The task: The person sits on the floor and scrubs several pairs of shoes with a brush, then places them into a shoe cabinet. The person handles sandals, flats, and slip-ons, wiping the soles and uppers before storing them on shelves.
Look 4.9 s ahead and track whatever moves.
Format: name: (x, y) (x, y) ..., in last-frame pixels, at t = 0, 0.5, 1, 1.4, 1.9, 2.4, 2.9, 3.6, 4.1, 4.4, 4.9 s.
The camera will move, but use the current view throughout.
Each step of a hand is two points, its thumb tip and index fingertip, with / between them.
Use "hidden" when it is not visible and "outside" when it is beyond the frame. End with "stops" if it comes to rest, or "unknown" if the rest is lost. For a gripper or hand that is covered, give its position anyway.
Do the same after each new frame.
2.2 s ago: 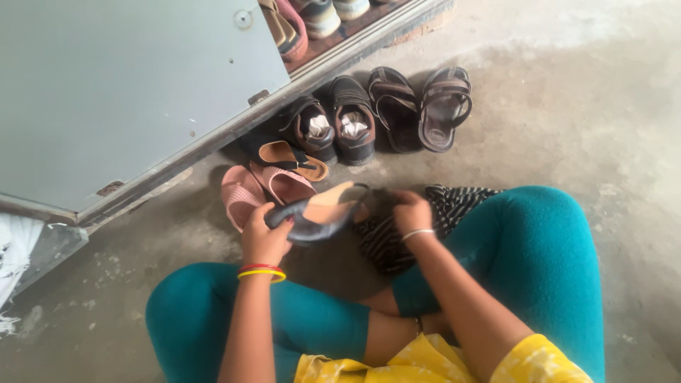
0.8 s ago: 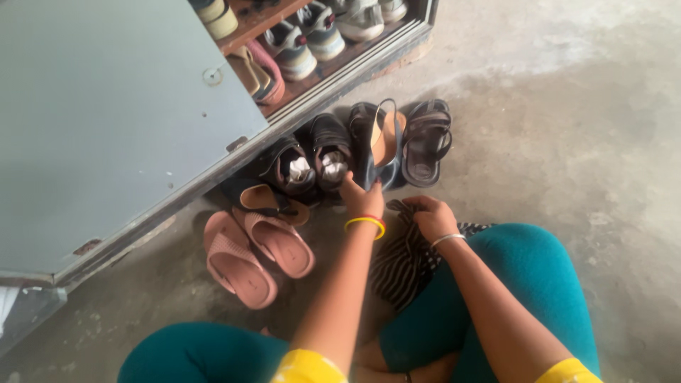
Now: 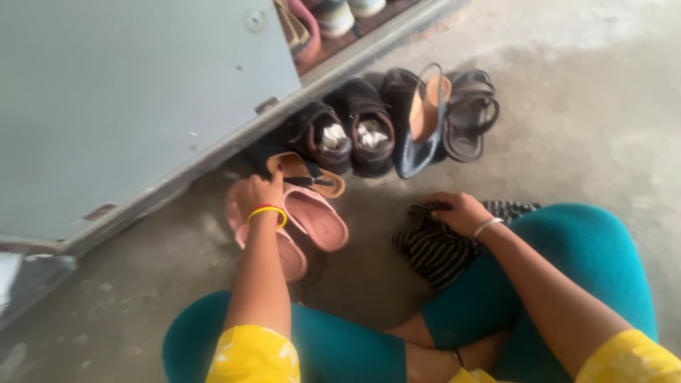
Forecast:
black slingback flat with tan insole: (298, 170) (291, 170) (346, 170) (388, 207) (382, 240) (353, 243) (362, 213) (380, 193) (381, 202) (389, 215) (345, 233)
black and white striped cloth: (442, 245) (443, 245) (444, 238) (457, 236) (457, 236) (454, 234) (468, 250) (482, 235) (464, 230) (467, 239) (448, 240)
left hand: (279, 164)/(262, 181) (271, 165)/(264, 178) (348, 186)/(334, 200) (384, 225)/(369, 227) (380, 257)/(374, 195) (346, 241)/(313, 201) (354, 210)/(346, 181) (355, 199)/(353, 175) (358, 196)/(356, 154) (356, 212)/(364, 167) (338, 248)/(324, 184)
right hand: (436, 217)/(423, 200) (440, 216)/(427, 202) (409, 211)/(409, 194) (403, 216)/(391, 209) (378, 228)/(373, 227) (484, 152)/(475, 150) (382, 217)/(368, 181) (388, 231)/(381, 167) (390, 222)/(376, 169) (387, 220)/(379, 162) (372, 233)/(351, 199)

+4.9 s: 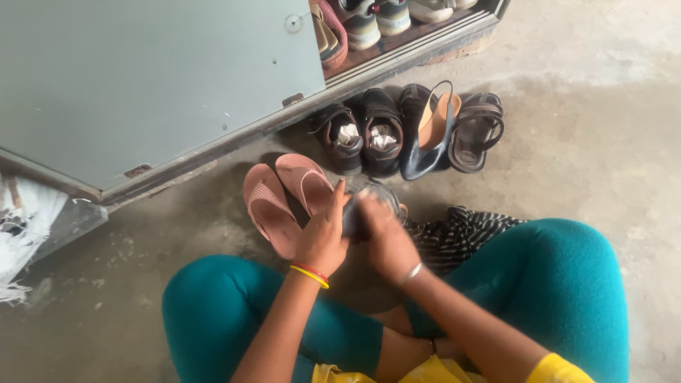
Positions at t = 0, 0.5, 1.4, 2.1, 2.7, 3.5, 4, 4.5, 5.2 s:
black slingback flat with tan insole: (358, 213) (365, 210) (384, 173) (391, 158) (391, 154) (400, 160) (404, 162) (401, 165) (391, 180)
black and white striped cloth: (447, 236) (434, 235) (442, 229) (443, 219) (459, 223) (457, 226) (462, 223) (461, 224) (437, 223)
left hand: (347, 237)/(341, 176) (340, 230)/(332, 177) (401, 178)/(362, 164) (388, 124)/(374, 143) (387, 112)/(373, 139) (386, 115)/(376, 139) (390, 113)/(379, 138) (391, 120)/(380, 143) (365, 148)/(358, 148)
right hand: (379, 228)/(364, 194) (367, 256)/(344, 225) (401, 187)/(397, 169) (397, 166)/(396, 149) (409, 175)/(399, 138) (415, 187)/(418, 157) (407, 187)/(413, 147) (413, 187)/(410, 151) (439, 174)/(440, 163)

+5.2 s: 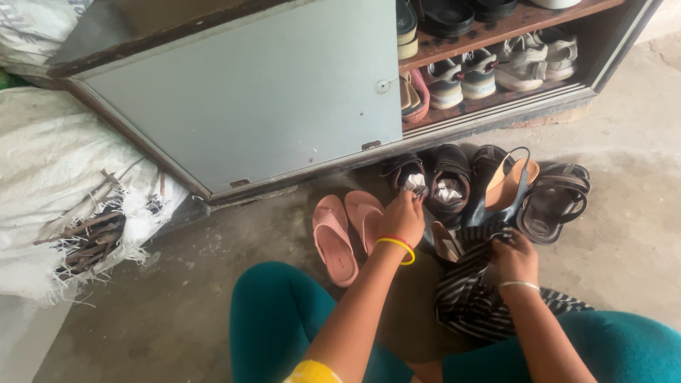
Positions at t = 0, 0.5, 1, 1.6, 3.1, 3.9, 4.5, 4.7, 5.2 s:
black slingback flat with tan insole: (438, 234) (417, 227) (423, 224) (418, 227) (420, 225) (406, 242) (373, 252) stops
black and white striped cloth: (481, 289) (478, 286) (495, 295) (491, 294) (490, 297) (488, 300) (488, 299) (481, 295) (488, 303)
left hand: (418, 200)/(412, 198) (398, 194)/(398, 188) (420, 203)/(424, 198) (410, 206)/(414, 200) (410, 208)/(415, 201) (393, 216)/(399, 208) (359, 240)/(353, 224) (360, 242)/(355, 226) (354, 237)/(346, 222)
right hand: (495, 239)/(500, 228) (479, 230)/(480, 216) (429, 246)/(422, 221) (424, 243)/(420, 225) (409, 267)/(402, 246) (425, 251)/(427, 241) (421, 271)/(416, 259) (413, 261)/(409, 242) (416, 289)/(413, 284)

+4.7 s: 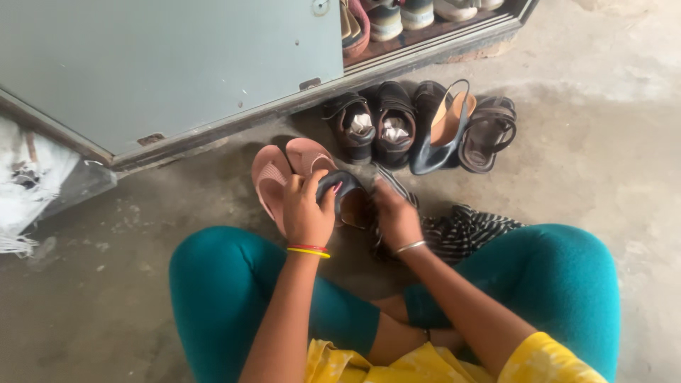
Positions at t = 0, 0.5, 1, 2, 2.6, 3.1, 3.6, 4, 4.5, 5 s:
black slingback flat with tan insole: (444, 130) (444, 130) (444, 130) (444, 130) (449, 161) (451, 170) (439, 107) (432, 63) outside hidden
black slingback flat with tan insole: (349, 198) (347, 200) (372, 191) (446, 131) (456, 129) (459, 133) (450, 61) outside outside outside
black and white striped cloth: (447, 229) (450, 236) (436, 248) (451, 241) (451, 241) (451, 241) (451, 241) (451, 241) hidden hidden
left hand: (333, 190)/(327, 173) (325, 187)/(315, 171) (369, 168)/(367, 152) (429, 164)/(410, 171) (441, 158)/(432, 166) (413, 115)/(398, 111) (416, 10)/(393, 21) (440, 17)/outside (408, 14)/outside (393, 8)/outside
right hand: (383, 206)/(377, 188) (385, 234)/(380, 230) (439, 208)/(441, 195) (461, 155)/(464, 146) (475, 154)/(480, 157) (520, 149)/(491, 141) (486, 106)/(471, 101) (463, 41)/(449, 42) outside outside

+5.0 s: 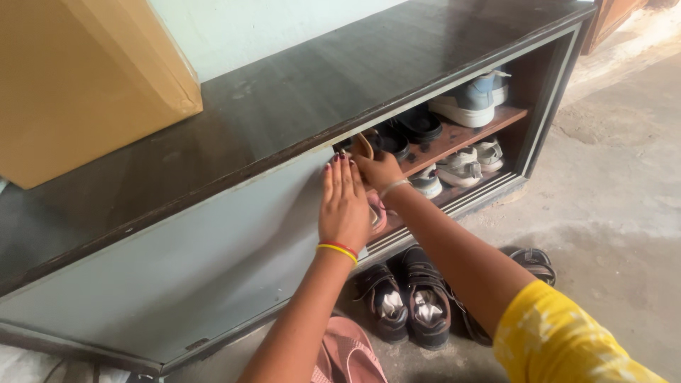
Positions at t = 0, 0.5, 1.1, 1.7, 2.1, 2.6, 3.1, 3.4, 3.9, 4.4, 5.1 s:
black slingback flat with tan insole: (361, 146) (354, 138) (350, 146) (353, 142) (350, 146) (347, 146) (362, 147) (368, 150) (393, 149) (384, 157) (353, 154)
left hand: (365, 194)/(351, 162) (360, 204)/(347, 184) (365, 211)/(353, 183) (366, 211)/(356, 180) (362, 212)/(353, 184) (366, 216)/(358, 181) (366, 211)/(358, 178) (377, 194)/(358, 169) (389, 165)/(380, 163) (381, 178)/(380, 173) (356, 174)/(354, 165)
right hand: (357, 154)/(359, 157) (351, 145)/(362, 131) (347, 144)/(353, 131) (356, 144)/(369, 135) (352, 141)/(354, 134) (341, 149)/(346, 136) (372, 149)/(377, 131) (383, 156)/(384, 138) (409, 160)/(405, 145) (400, 167)/(401, 149) (360, 160)/(363, 137)

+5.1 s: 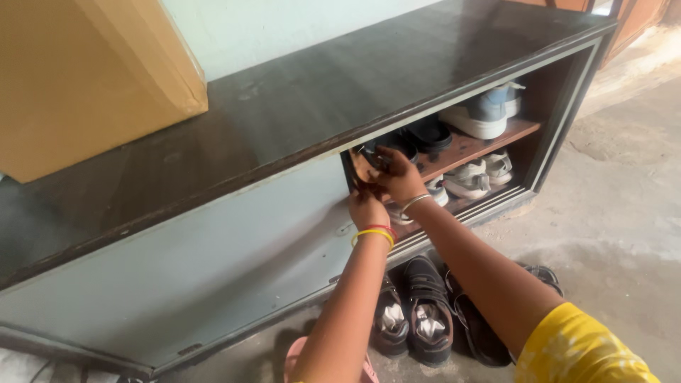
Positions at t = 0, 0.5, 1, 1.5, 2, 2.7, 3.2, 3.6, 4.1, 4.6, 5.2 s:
black slingback flat with tan insole: (367, 165) (361, 163) (357, 166) (364, 168) (351, 174) stops
dark brown strappy sandal: (543, 281) (543, 281) (543, 281) (543, 281) (543, 281) (543, 281) (523, 333) (526, 306) (506, 298) (526, 295) (533, 296)
left hand: (366, 184)/(364, 175) (377, 190)/(379, 184) (380, 194)/(386, 199) (385, 210)/(388, 206) (392, 222)/(388, 217) (451, 346)/(435, 315) outside/(446, 338) (444, 354)/(425, 329) (474, 340)/(469, 320) (464, 356)/(459, 331) (451, 351)/(450, 337)
right hand: (372, 171)/(376, 147) (363, 172)/(365, 143) (363, 179)/(368, 151) (375, 181)/(381, 162) (386, 186)/(393, 170) (486, 311)/(480, 298) (504, 319)/(499, 308) (530, 353)/(528, 337) (503, 351)/(514, 325) (509, 342)/(541, 315) outside

